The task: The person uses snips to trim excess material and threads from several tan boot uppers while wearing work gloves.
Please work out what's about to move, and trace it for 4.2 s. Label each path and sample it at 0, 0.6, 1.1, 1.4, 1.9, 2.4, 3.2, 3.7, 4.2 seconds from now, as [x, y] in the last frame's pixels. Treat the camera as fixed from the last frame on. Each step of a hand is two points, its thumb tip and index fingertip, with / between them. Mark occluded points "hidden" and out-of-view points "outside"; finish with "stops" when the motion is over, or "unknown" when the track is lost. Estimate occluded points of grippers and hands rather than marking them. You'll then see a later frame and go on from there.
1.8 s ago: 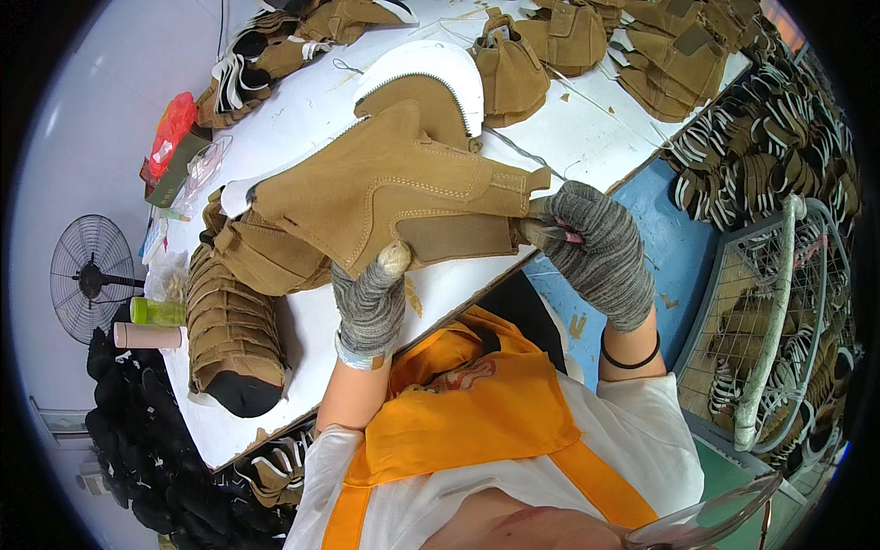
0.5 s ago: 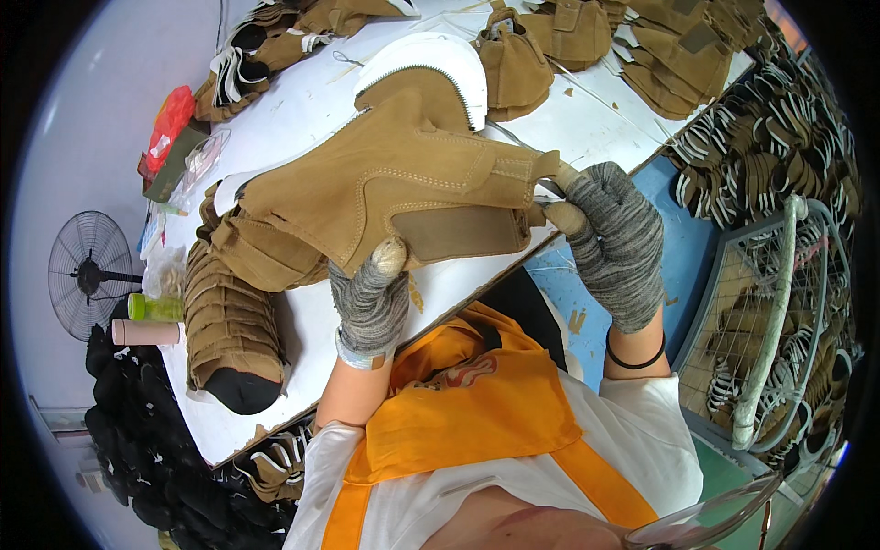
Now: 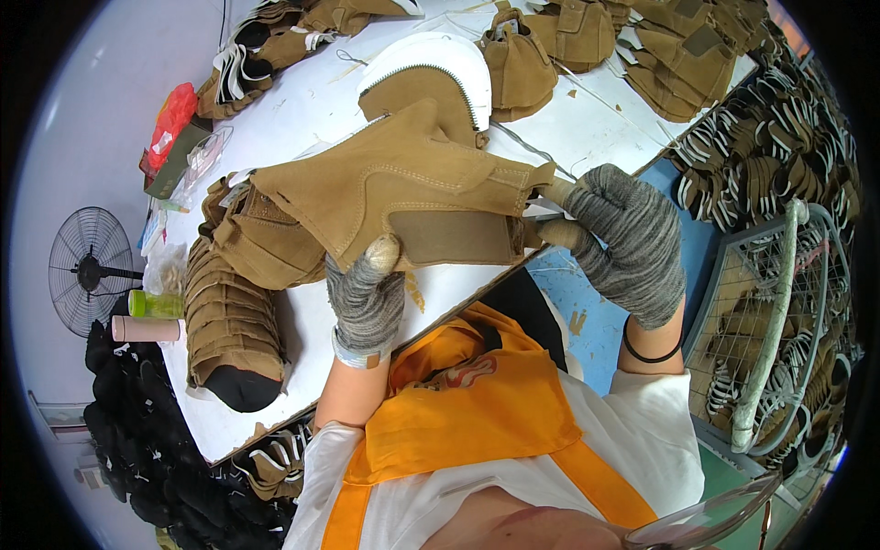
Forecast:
small pink-handled snips: [550, 210] [545, 214] [546, 204] [541, 198] [535, 213] [533, 214] [532, 213] [541, 210] [566, 215]
right hand: [552, 231]/[550, 184] [543, 238]/[545, 185] [542, 231]/[544, 182] [537, 220]/[543, 174] [537, 231]/[536, 183] [536, 234]/[543, 189] [535, 233]/[530, 191] [528, 232]/[524, 192] [578, 189]/[528, 200]

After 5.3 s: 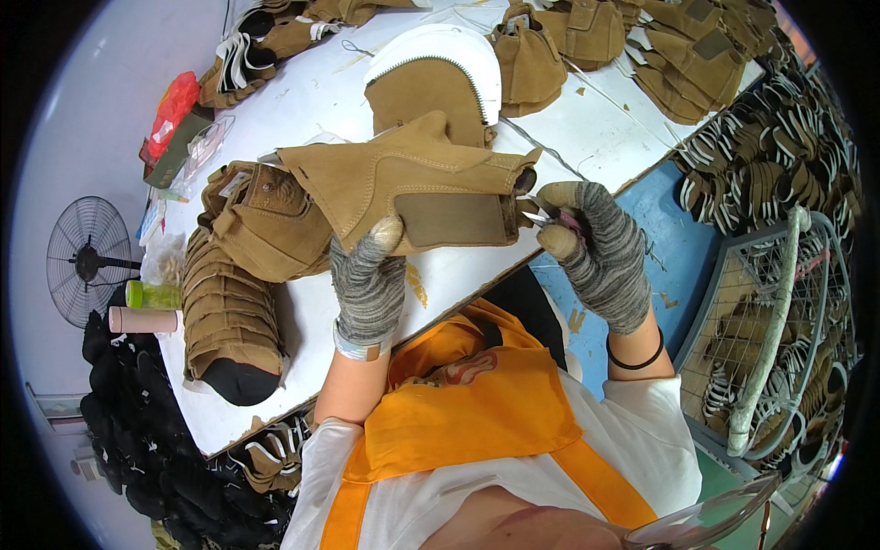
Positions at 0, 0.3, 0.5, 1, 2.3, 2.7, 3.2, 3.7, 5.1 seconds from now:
small pink-handled snips: [555, 219] [558, 218] [561, 215] [542, 194] hidden hidden hidden hidden [341, 140]
tan boot upper with elastic side panel: [406, 184] [404, 184] [404, 185] [408, 184] [452, 201] [399, 209] [209, 166] [168, 173] [243, 196]
left hand: [390, 228]/[365, 178] [388, 229]/[363, 178] [386, 230]/[362, 178] [391, 227]/[369, 178] [400, 254]/[414, 192] [318, 289]/[349, 198] [206, 257]/[167, 222] [121, 289]/[107, 251] [181, 184]/[176, 158]
right hand: [534, 239]/[546, 197] [534, 239]/[547, 197] [536, 239]/[550, 193] [527, 212]/[534, 189] [565, 186]/[539, 168] [554, 199]/[510, 162] [304, 75]/[298, 92] [244, 116]/[222, 102] [324, 146]/[323, 146]

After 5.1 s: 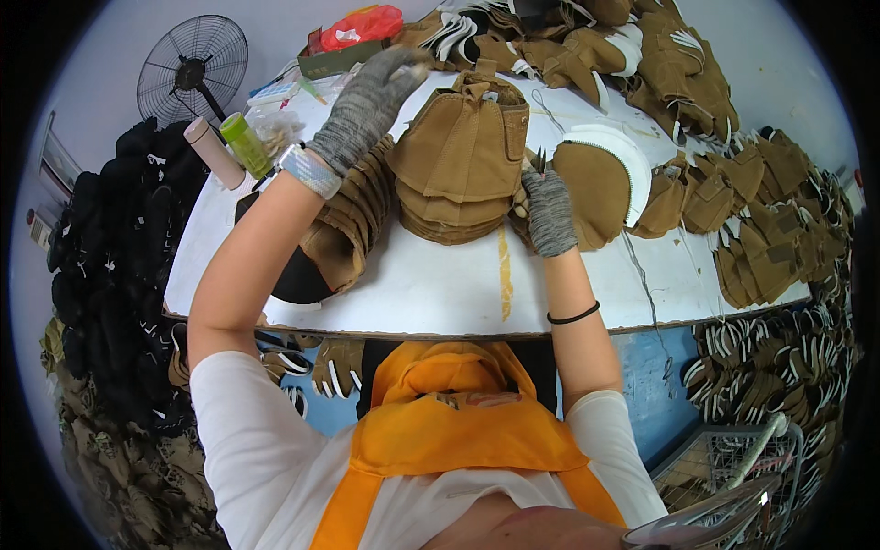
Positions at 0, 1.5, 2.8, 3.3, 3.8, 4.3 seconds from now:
small pink-handled snips: [539, 164] [551, 271] [503, 189] [497, 183] [488, 190] [496, 190]
tan boot upper with elastic side panel: [463, 137] [483, 163] [470, 171] stops
stack of nested tan boot uppers: [457, 217] [487, 222] hidden hidden hidden hidden
left hand: [435, 84]/[435, 63] [480, 176]/[470, 153] [499, 215]/[468, 195] [493, 209]/[464, 193] [495, 215]/[465, 196] [500, 219]/[472, 198]
right hand: [528, 158]/[520, 157] [569, 248]/[541, 262] [510, 195]/[526, 188] [507, 183]/[520, 180] [495, 200]/[513, 184] [500, 200]/[519, 180]

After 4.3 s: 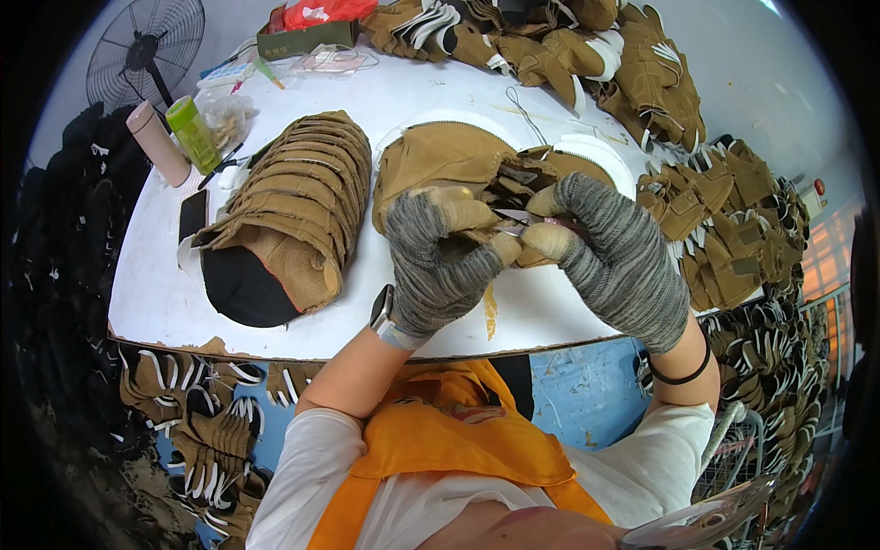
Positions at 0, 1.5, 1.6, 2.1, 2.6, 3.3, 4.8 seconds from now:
small pink-handled snips: [525, 221] [546, 307] [546, 308] [569, 283] [530, 242] [652, 329] [680, 372]
tan boot upper with elastic side panel: [474, 186] [467, 123] [456, 132] stops
tan boot upper with white toe edge: [584, 161] [584, 161] [584, 161] [608, 221] [584, 202] [613, 290] [700, 356]
stack of nested tan boot uppers: hidden [463, 193] [430, 201] stops
left hand: [515, 248]/[490, 227] [483, 165]/[458, 101] [505, 199]/[504, 152] [510, 263]/[502, 252] [498, 248]/[492, 216] [515, 249]/[524, 243] [632, 318]/[626, 297]
right hand: [536, 237]/[547, 210] [545, 307]/[547, 300] [544, 307]/[545, 300] [549, 279]/[563, 268] [524, 246]/[543, 225] [630, 310]/[639, 293] [671, 354]/[658, 343]

